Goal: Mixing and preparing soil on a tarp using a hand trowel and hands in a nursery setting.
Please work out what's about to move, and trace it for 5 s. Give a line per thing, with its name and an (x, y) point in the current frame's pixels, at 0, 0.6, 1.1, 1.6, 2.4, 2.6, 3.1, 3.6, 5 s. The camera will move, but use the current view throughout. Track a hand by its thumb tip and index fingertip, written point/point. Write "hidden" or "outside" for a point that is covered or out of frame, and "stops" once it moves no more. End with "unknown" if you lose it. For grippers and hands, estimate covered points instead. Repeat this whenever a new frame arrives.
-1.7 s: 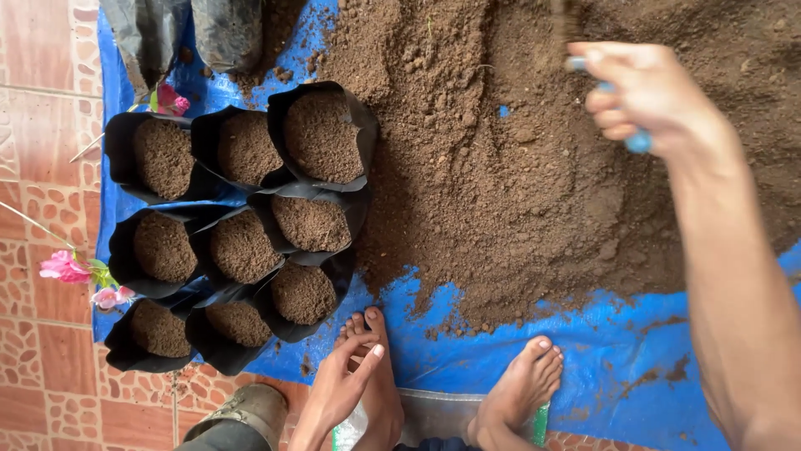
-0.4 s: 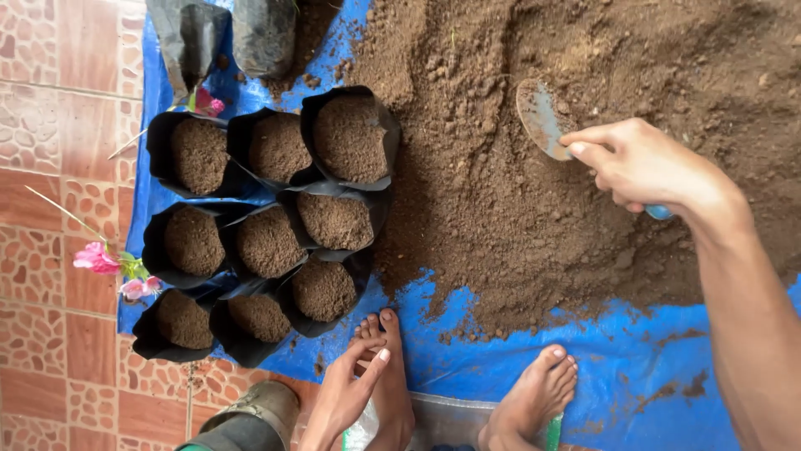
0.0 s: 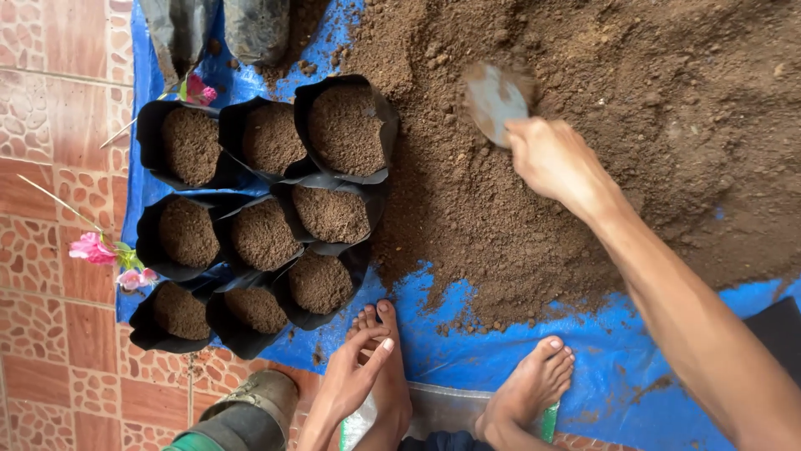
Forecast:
hand trowel with blue handle: (503, 115) (534, 191) (635, 121) (468, 208) (772, 231) (686, 192) (584, 212) (527, 266) (483, 190)
left hand: (389, 345)/(392, 338) (393, 344)/(395, 340) (390, 345)/(393, 339) (393, 347)/(394, 342) (407, 345)/(407, 341) (412, 344)/(411, 339) (413, 342)/(403, 317) (400, 340)/(398, 319) (372, 348)/(380, 331)
right hand: (525, 142)/(512, 159) (561, 229)/(546, 196) (632, 155)/(621, 141) (505, 250)/(486, 214) (764, 241)/(755, 233) (692, 216)/(672, 205) (600, 252)/(589, 223) (548, 315)/(540, 280) (514, 235)/(494, 207)

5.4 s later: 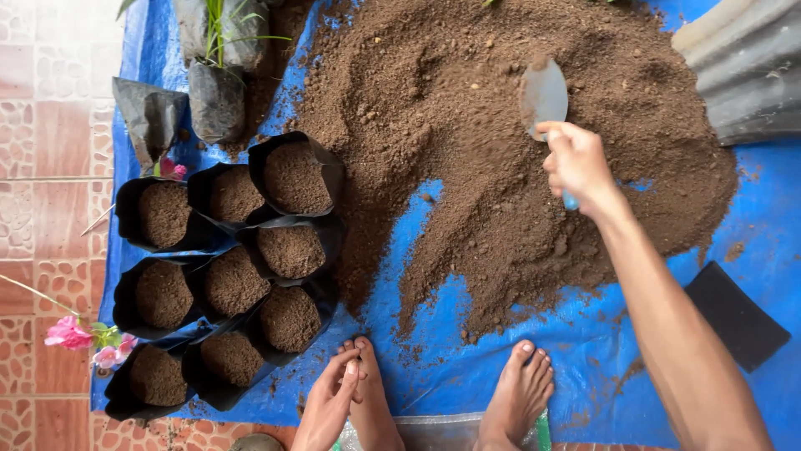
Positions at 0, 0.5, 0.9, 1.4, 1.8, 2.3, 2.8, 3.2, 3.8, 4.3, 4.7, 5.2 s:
hand trowel with blue handle: (546, 110) (447, 269) (469, 183) (565, 123) (479, 262) (515, 182) (433, 365) (467, 179) (431, 195) (509, 241) (540, 232) (561, 161)
left hand: (357, 360)/(365, 349) (367, 356)/(375, 346) (362, 358)/(369, 349) (361, 359)/(367, 350) (365, 349)/(382, 342) (358, 356)/(383, 358) (327, 394)/(358, 401) (317, 399)/(349, 401) (326, 378)/(356, 381) (335, 356)/(360, 364) (342, 349)/(365, 357) (365, 341)/(384, 347)
right hand: (549, 141)/(533, 135) (471, 309)/(456, 291) (501, 222)/(483, 197) (576, 136)/(564, 132) (511, 303)/(489, 282) (547, 226)/(528, 199) (468, 378)/(436, 364) (482, 232)/(466, 209) (465, 236)/(443, 213) (539, 282)/(535, 246) (587, 265)/(554, 248) (581, 193)/(564, 183)

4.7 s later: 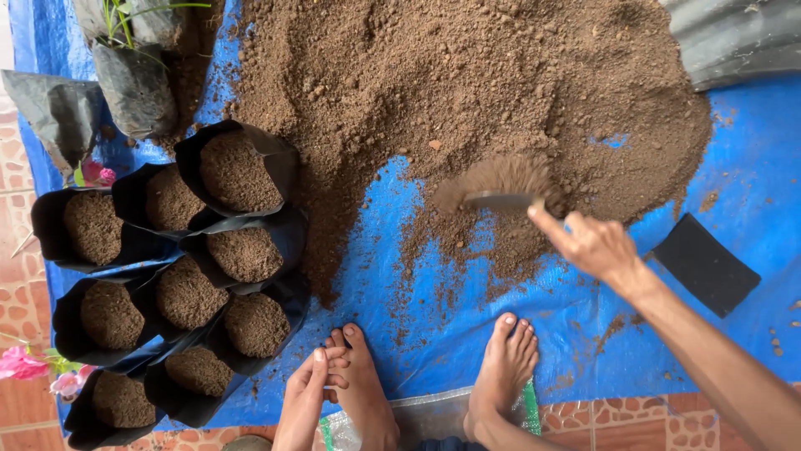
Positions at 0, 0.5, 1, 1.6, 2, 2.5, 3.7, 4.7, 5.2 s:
hand trowel with blue handle: (516, 202) (533, 124) (444, 282) (533, 29) (493, 200) (439, 270) (500, 141) (724, 192) (636, 134)
left hand: (320, 347)/(346, 350) (344, 336)/(365, 338) (337, 347)/(347, 377) (334, 356)/(351, 381) (362, 353)/(366, 357) (363, 360)/(362, 355) (334, 356)/(320, 384) unknown
right hand: (566, 231)/(531, 216) (555, 158)/(538, 147) (497, 297)/(464, 282) (546, 63)/(530, 54) (519, 241)/(510, 212) (478, 306)/(456, 281) (534, 154)/(522, 156) (713, 209)/(718, 231) (625, 149)/(631, 169)

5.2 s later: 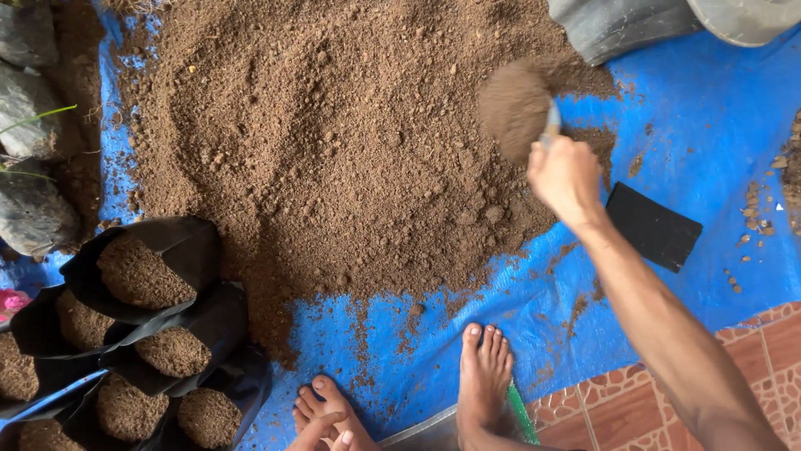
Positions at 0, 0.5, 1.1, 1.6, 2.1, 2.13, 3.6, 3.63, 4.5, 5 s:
hand trowel with blue handle: (551, 125) (626, 178) (549, 138) (495, 215) (585, 134) (595, 134) (517, 172) (511, 186) (501, 196) (531, 150)
left hand: (355, 426)/(351, 414) (346, 422)/(344, 411) (346, 421)/(344, 408) (349, 421)/(347, 407) (349, 417)/(348, 404) (347, 418)/(347, 404) (340, 422)/(339, 408) (341, 421)/(340, 407) (352, 407)/(350, 396) (351, 412)/(350, 405)
right hand: (543, 143)/(556, 159) (607, 200)/(615, 217) (543, 178)/(541, 199) (489, 220)/(495, 236) (575, 169)/(576, 191) (587, 166)/(585, 191) (524, 209)/(523, 224) (522, 220)/(522, 236) (514, 214)/(521, 229) (536, 163)/(537, 187)

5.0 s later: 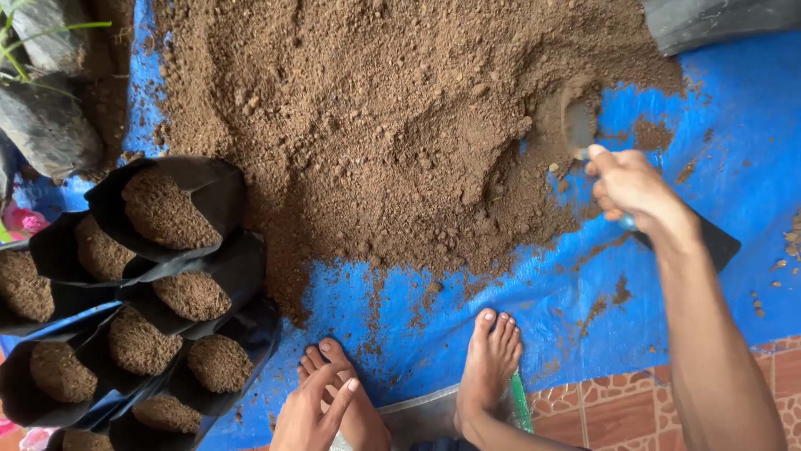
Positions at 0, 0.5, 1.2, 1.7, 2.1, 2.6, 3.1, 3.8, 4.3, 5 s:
hand trowel with blue handle: (582, 138) (524, 236) (573, 139) (539, 228) (512, 164) (564, 153) (495, 177) (568, 90) (543, 138) (543, 138)
left hand: (358, 378)/(355, 370) (359, 379)/(356, 364) (359, 378)/(357, 366) (355, 385)/(353, 371) (354, 384)/(351, 371) (350, 383)/(347, 372) (351, 384)/(347, 374) (347, 388)/(345, 377) (345, 397)/(342, 383) (346, 398)/(343, 384)
right hand: (585, 153)/(580, 179) (533, 267)/(544, 271) (572, 156)/(570, 180) (540, 255)/(546, 266) (515, 190)/(530, 197) (563, 162)/(552, 184) (502, 206)/(521, 209) (509, 97)/(524, 76) (528, 86)/(527, 82) (519, 93)/(521, 71)

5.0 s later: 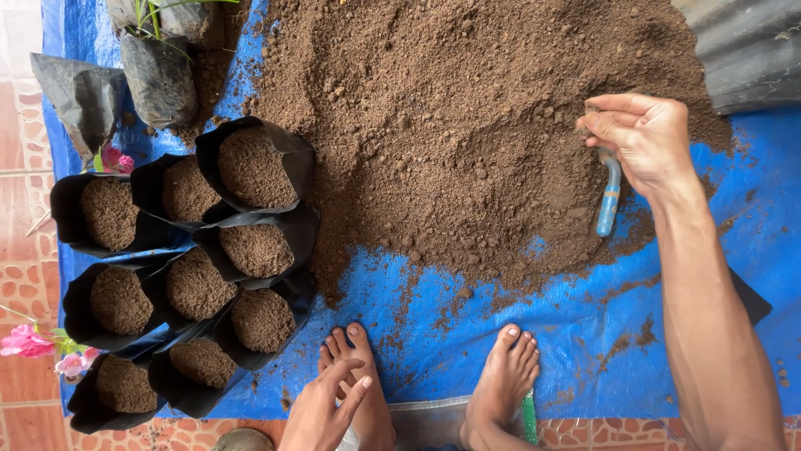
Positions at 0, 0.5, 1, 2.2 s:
left hand: (369, 380)/(365, 368) (368, 381)/(365, 366) (374, 380)/(369, 370) (206, 96)/(130, 73)
right hand: (584, 121)/(588, 102) (586, 113)/(599, 97) (507, 339)/(520, 324) (537, 288)/(548, 247)

